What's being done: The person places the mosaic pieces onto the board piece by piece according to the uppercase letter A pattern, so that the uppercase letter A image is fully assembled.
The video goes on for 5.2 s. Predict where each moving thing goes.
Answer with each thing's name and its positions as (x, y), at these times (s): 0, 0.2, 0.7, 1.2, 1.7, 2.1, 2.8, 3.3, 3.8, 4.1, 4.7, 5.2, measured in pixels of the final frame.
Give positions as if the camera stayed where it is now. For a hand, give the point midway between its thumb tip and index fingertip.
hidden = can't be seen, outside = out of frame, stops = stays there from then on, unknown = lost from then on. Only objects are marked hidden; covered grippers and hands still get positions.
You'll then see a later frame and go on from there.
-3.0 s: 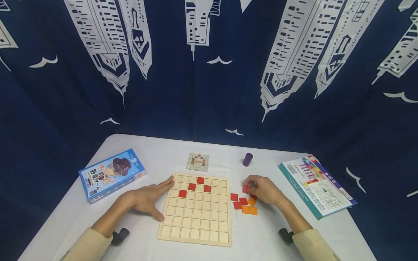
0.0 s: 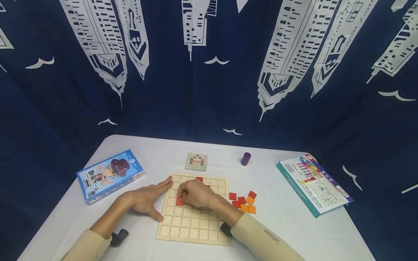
red square tile: (233, 196) (233, 196) (233, 196) (233, 196) (233, 196) (232, 195) (232, 194) (232, 194) (231, 191) (225, 192) (204, 196) (185, 206)
right hand: (185, 200) (185, 201) (186, 199) (212, 199) (235, 194) (236, 195) (235, 194) (235, 194) (234, 191) (228, 191) (210, 194) (191, 205)

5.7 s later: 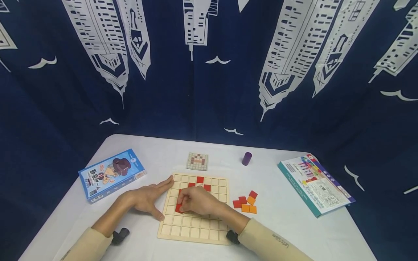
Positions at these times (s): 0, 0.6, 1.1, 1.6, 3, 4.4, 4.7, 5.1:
red square tile: (243, 199) (243, 199) (243, 199) (243, 199) (243, 199) (242, 198) (241, 197) (234, 193)
right hand: (184, 208) (185, 210) (185, 210) (185, 210) (244, 196) (246, 199) (245, 197) (237, 193)

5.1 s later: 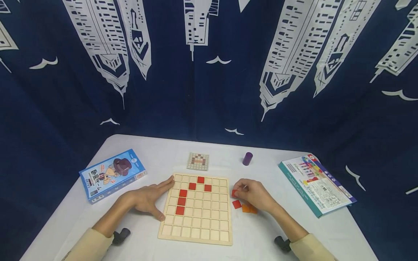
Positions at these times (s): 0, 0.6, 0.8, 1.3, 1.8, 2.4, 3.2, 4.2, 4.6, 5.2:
red square tile: (235, 194) (218, 195) stops
red square tile: (237, 204) (237, 204) (237, 204) (237, 204) (237, 204) (237, 204) (236, 204) (234, 194) (221, 202) (215, 205)
right hand: (238, 193) (223, 194) (221, 194) (219, 195) (220, 195) (236, 194) (240, 204) (238, 194) (227, 200) (220, 204)

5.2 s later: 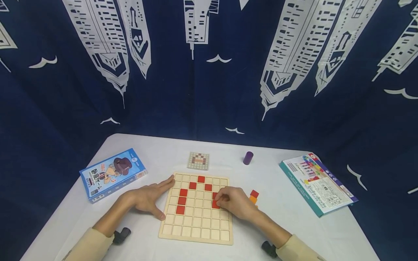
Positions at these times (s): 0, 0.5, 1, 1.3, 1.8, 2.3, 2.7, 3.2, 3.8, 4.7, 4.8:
red square tile: (255, 194) (255, 194) (255, 194) (255, 194) (254, 193) (253, 193) (254, 193) (253, 190) (234, 197) (215, 213) (215, 213)
right hand: (221, 203) (220, 203) (220, 203) (227, 199) (253, 191) (257, 194) (257, 194) (257, 190) (238, 195) (221, 211) (221, 212)

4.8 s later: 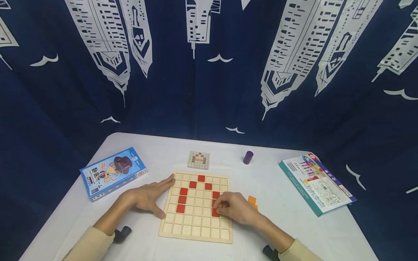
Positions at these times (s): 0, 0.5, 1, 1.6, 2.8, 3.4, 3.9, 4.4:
orange square tile: (252, 199) (252, 199) (252, 199) hidden (251, 198) (247, 195) (225, 194) (199, 197)
right hand: (221, 211) (221, 211) (222, 207) (239, 189) (255, 198) (251, 194) (229, 192) (204, 195)

